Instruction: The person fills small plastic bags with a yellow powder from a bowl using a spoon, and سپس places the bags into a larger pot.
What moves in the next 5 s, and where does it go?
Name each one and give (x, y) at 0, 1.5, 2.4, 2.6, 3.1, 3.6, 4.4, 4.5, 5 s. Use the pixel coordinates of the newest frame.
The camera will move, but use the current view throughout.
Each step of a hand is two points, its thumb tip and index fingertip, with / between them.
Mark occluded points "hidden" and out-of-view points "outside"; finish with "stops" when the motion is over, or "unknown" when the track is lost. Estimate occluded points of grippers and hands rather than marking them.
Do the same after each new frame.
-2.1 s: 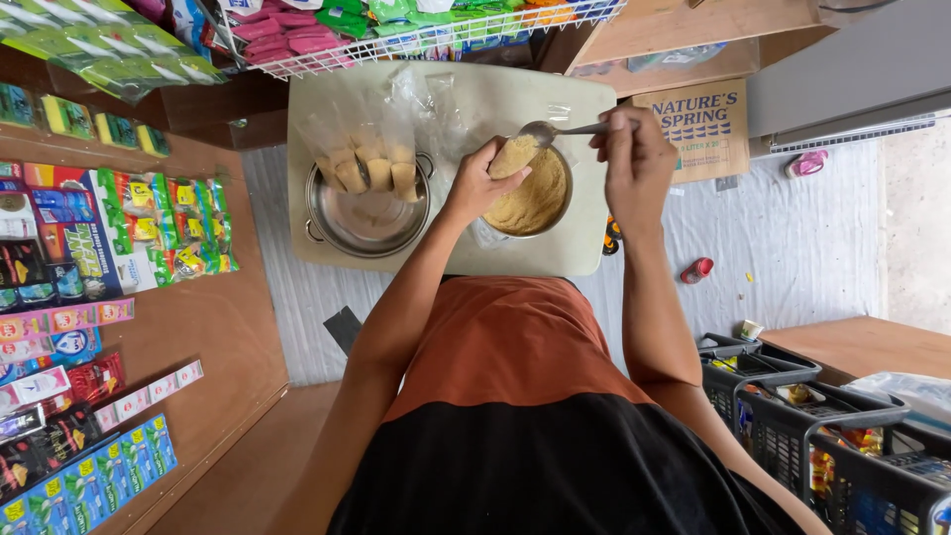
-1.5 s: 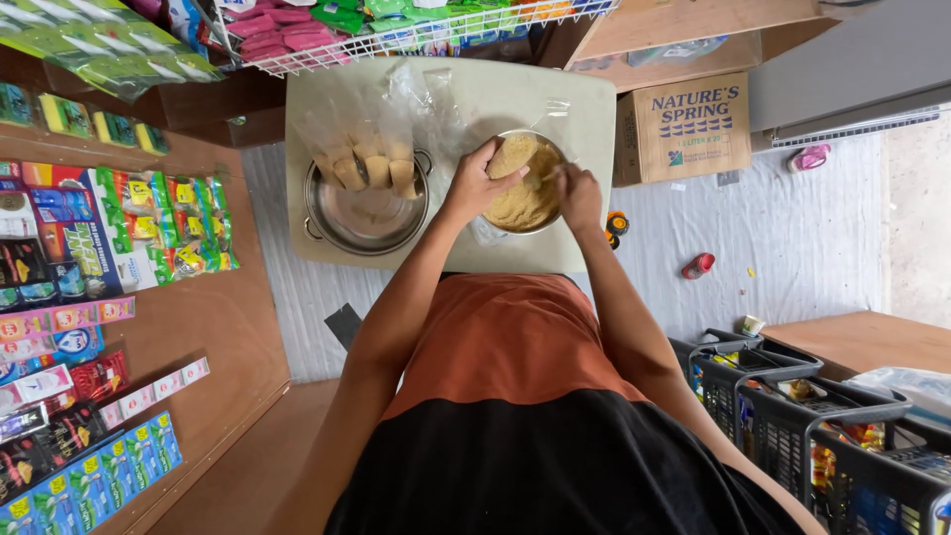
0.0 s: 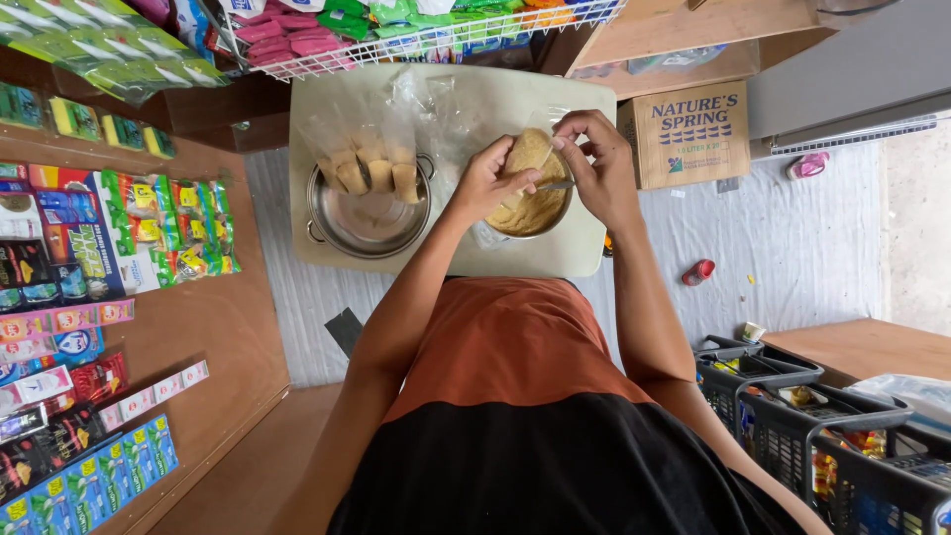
small clear plastic bag for powder: (526, 155) (524, 164) (531, 150) (526, 151) (520, 175) (509, 185) (516, 164) (513, 167) (508, 164)
left hand: (538, 173)/(537, 152) (524, 172)/(528, 164) (529, 156)/(534, 149) (525, 142)/(533, 138) (527, 140)/(528, 127) (523, 146)/(525, 133) (494, 148)/(488, 91) (508, 154)/(509, 116) (507, 156)/(512, 144)
right hand: (556, 141)/(561, 137) (539, 160)/(535, 155) (541, 140)/(536, 131) (520, 179)/(530, 125) (525, 163)/(508, 161) (509, 178)/(495, 174) (508, 189)/(505, 166) (504, 187)/(503, 163) (523, 146)/(514, 141)

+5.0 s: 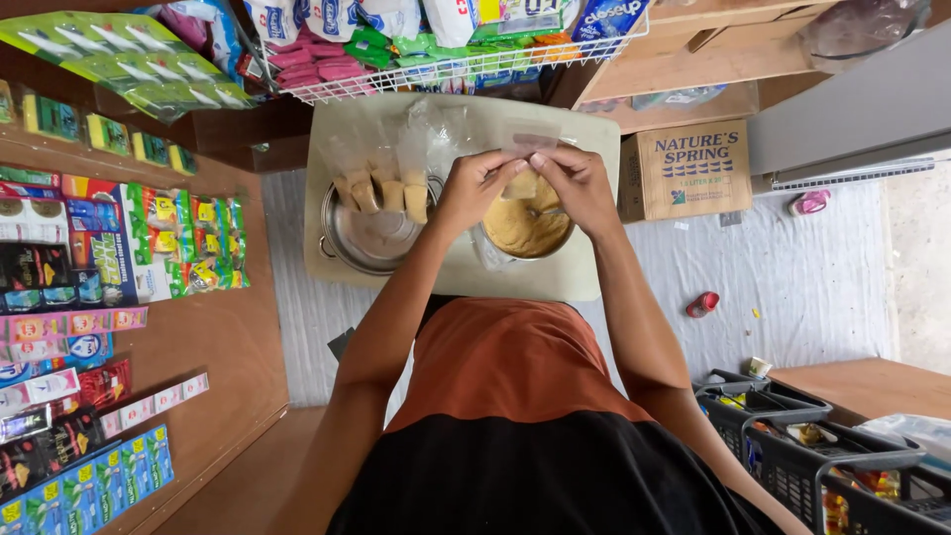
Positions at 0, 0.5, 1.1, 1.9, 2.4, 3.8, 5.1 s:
small clear plastic bag for powder: (522, 177) (523, 180) (509, 175) (517, 170) (513, 169) (473, 180) (386, 196)
left hand: (521, 169)/(526, 158) (520, 168)/(521, 161) (505, 153)/(512, 156) (509, 158)/(492, 118) (513, 173)/(510, 150) (471, 181)/(461, 142) (392, 164)/(391, 159)
right hand: (536, 161)/(527, 156) (542, 151)/(529, 151) (534, 175)/(551, 154) (534, 164)/(533, 156) (526, 178)/(528, 158) (489, 185)/(489, 172) (488, 194)/(486, 182)

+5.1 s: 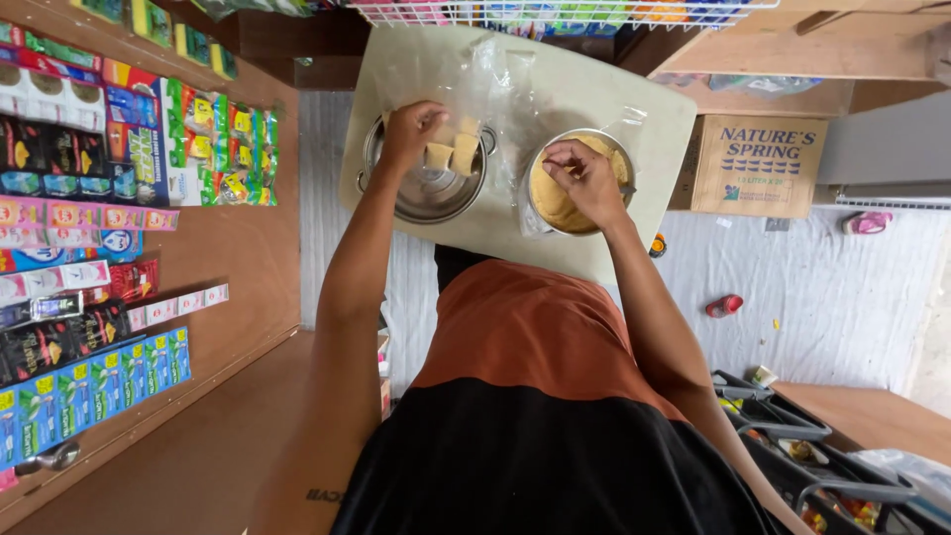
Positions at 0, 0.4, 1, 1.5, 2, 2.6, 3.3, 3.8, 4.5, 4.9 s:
small clear plastic bag for powder: (435, 150) (445, 142) (463, 128) stops
small clear plastic bag for powder: hidden hidden hidden (585, 137) (619, 136) (593, 118) (584, 123) (582, 135) (592, 135) (625, 143)
left hand: (448, 116)/(447, 111) (494, 135)/(484, 135) (510, 178)/(514, 175) (582, 131)/(584, 115) (578, 175)/(581, 156) (505, 113)/(506, 113) (501, 117)/(507, 110) (506, 125)/(511, 113) (546, 139)/(531, 101) (606, 152)/(607, 140)
right hand: (547, 167)/(548, 154) (570, 156)/(572, 147) (592, 162)/(590, 162) (610, 157)/(625, 132) (671, 116)/(666, 117) (674, 131)/(680, 109) (666, 133)/(667, 130) (657, 134)/(662, 122) (657, 128)/(654, 146) (644, 143)/(656, 129)

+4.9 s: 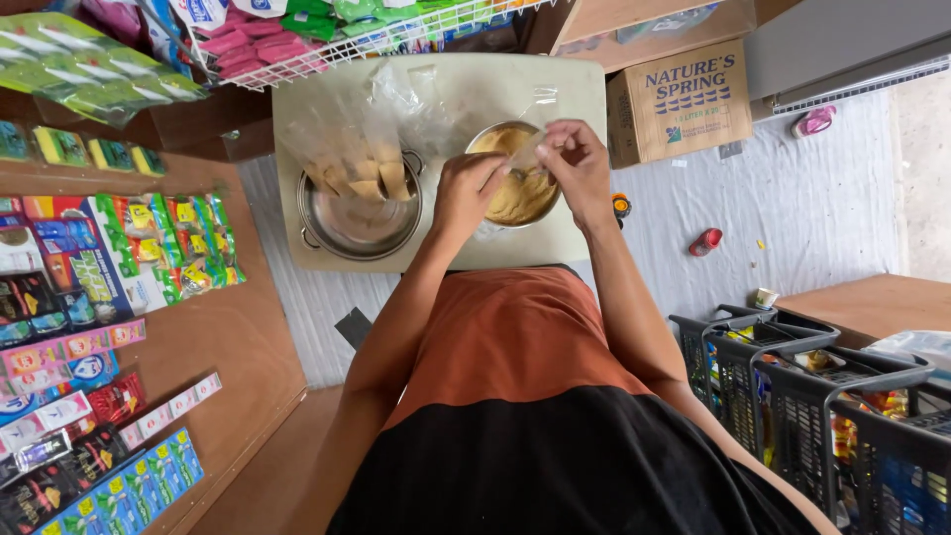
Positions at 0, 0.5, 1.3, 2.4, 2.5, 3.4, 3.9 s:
small clear plastic bag for powder: (523, 153) (524, 146) (519, 158) (515, 178) (512, 180) (497, 183) (493, 184)
left hand: (509, 167)/(506, 154) (503, 173)/(506, 160) (491, 177)/(490, 167) (522, 209)/(518, 196) (520, 204)/(510, 191) (520, 196)/(501, 173) (500, 185)/(480, 180)
right hand: (539, 149)/(548, 133) (533, 163)/(549, 135) (545, 154)/(550, 149) (540, 181)/(533, 176) (534, 200)/(522, 177) (522, 199)/(512, 190) (517, 191)/(519, 175)

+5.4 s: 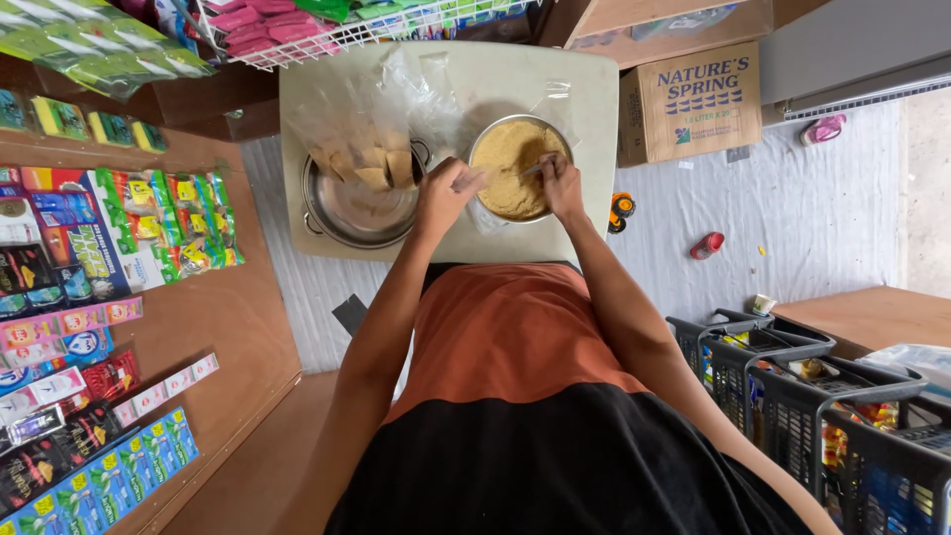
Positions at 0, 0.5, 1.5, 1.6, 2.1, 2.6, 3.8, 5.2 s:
metal spoon: (541, 165) (560, 149) (523, 162) (525, 161) (548, 155) (539, 169) (526, 164) (543, 164)
small clear plastic bag for powder: (471, 180) (476, 174) (493, 166) (494, 166) (483, 170) (480, 174) (492, 173) (480, 171)
left hand: (483, 177)/(463, 177) (488, 170)/(469, 172) (504, 170)/(492, 153) (505, 171)/(493, 153) (491, 171)/(479, 158) (486, 178)/(476, 165) (501, 178)/(490, 160) (489, 178)/(478, 160)
right hand: (546, 157)/(543, 160) (602, 134)/(590, 141) (531, 170)/(526, 161) (542, 168)/(536, 160) (566, 142)/(562, 144) (551, 156)/(543, 161) (545, 165)/(541, 161) (560, 153)/(551, 158)

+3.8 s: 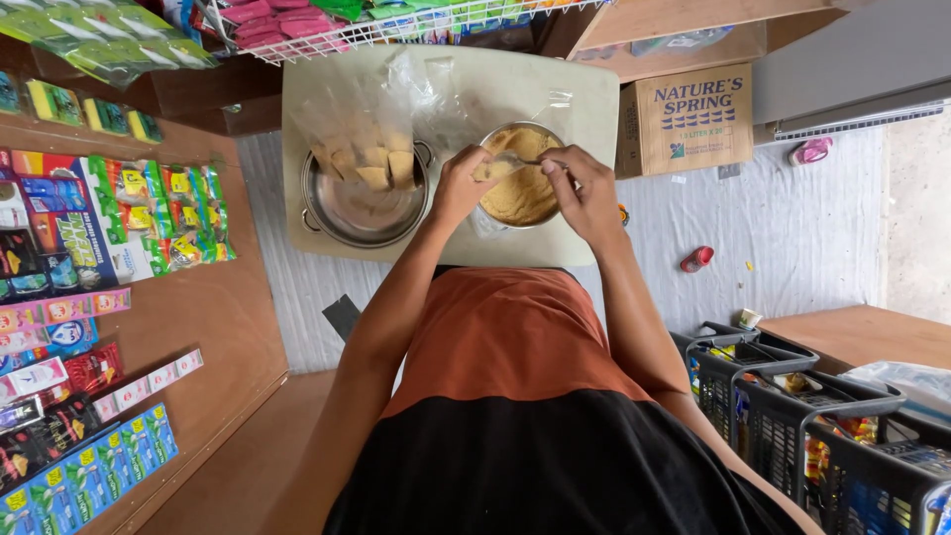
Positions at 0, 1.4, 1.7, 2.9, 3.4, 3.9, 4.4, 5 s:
metal spoon: (528, 162) (542, 165) (567, 145) (564, 148) (565, 172) (554, 188) (561, 158) (566, 147)
right hand: (546, 164)/(542, 159) (559, 155)/(550, 159) (607, 133)/(594, 137) (608, 145)/(600, 146) (574, 158)/(575, 157) (562, 179)/(559, 182) (599, 147)/(586, 152) (603, 127)/(588, 137)

